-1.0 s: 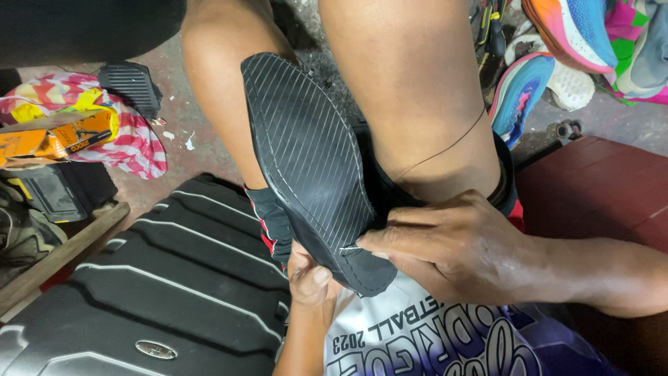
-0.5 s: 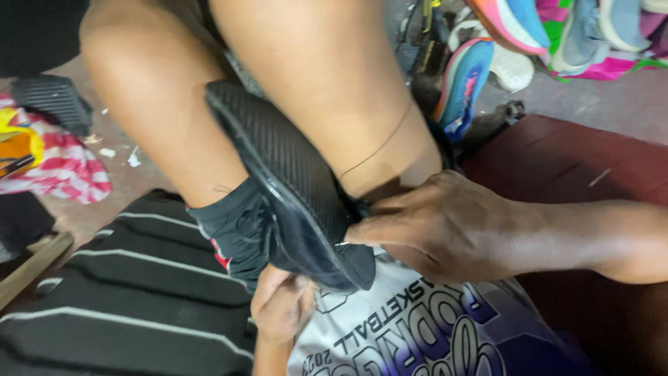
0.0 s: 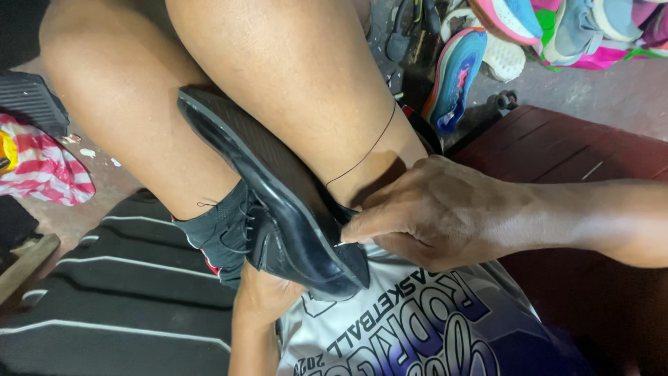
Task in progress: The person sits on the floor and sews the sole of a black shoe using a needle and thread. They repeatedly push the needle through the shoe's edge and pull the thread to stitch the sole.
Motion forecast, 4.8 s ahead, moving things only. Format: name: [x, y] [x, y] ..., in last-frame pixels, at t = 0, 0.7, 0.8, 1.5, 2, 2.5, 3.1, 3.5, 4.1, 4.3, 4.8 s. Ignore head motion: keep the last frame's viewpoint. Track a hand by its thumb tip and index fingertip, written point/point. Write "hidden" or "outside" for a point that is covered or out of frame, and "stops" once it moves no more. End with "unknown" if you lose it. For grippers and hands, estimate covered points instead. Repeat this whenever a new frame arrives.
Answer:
black leather shoe: [282, 204] [282, 210] [285, 213] [283, 214] [282, 209] [280, 204] [308, 197] [304, 195] [297, 208] [291, 214] [283, 200]
stitching awl needle: [341, 244] [344, 246] [345, 249] [340, 258] [337, 254] [329, 248] hidden hidden [347, 252] [346, 254] [339, 246]
left hand: [316, 258]/[306, 231] [307, 297]/[303, 269] [308, 293]/[306, 270] [303, 290]/[307, 257] [306, 289]/[309, 255] [307, 285]/[307, 253] [216, 298]/[232, 297] [313, 283]/[300, 268] [301, 277]/[315, 267] [311, 270]/[321, 275] [310, 266]/[315, 275]
right hand: [378, 239]/[346, 236] [378, 239]/[354, 245] [371, 240]/[349, 244] [361, 244]/[348, 241] [374, 266]/[353, 262] [335, 235]/[333, 215] [386, 241]/[369, 244] [373, 244]/[361, 239] [370, 255]/[360, 245] [371, 257]/[363, 247] [377, 257]/[366, 242]

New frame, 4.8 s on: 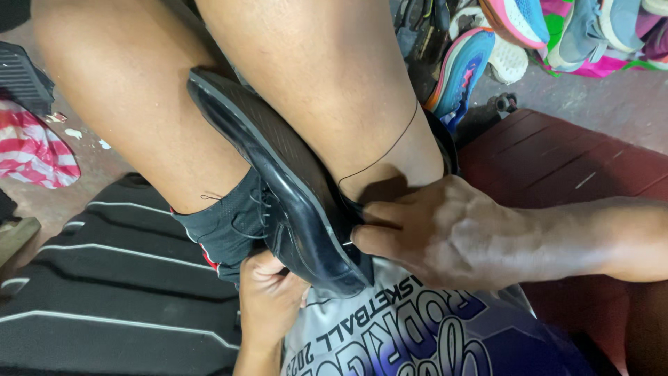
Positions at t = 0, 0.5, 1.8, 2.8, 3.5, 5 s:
black leather shoe: [287, 193] [291, 201] [301, 177] [288, 182] [288, 172] [284, 192]
stitching awl needle: [349, 243] [363, 242] [390, 234] hidden [359, 240] [351, 229]
black thread: [388, 151] [388, 151] [389, 138] [376, 175] [385, 141] [394, 143]
left hand: [312, 261]/[318, 271] [315, 269]/[320, 270] [319, 270]/[303, 254] [379, 287]/[318, 208] [363, 281]/[324, 225] [302, 273]/[299, 262]
right hand: [387, 255]/[377, 240] [376, 248]/[395, 226] [383, 255]/[372, 233] [410, 212]/[395, 199] [389, 244]/[348, 218] [370, 286]/[341, 172]

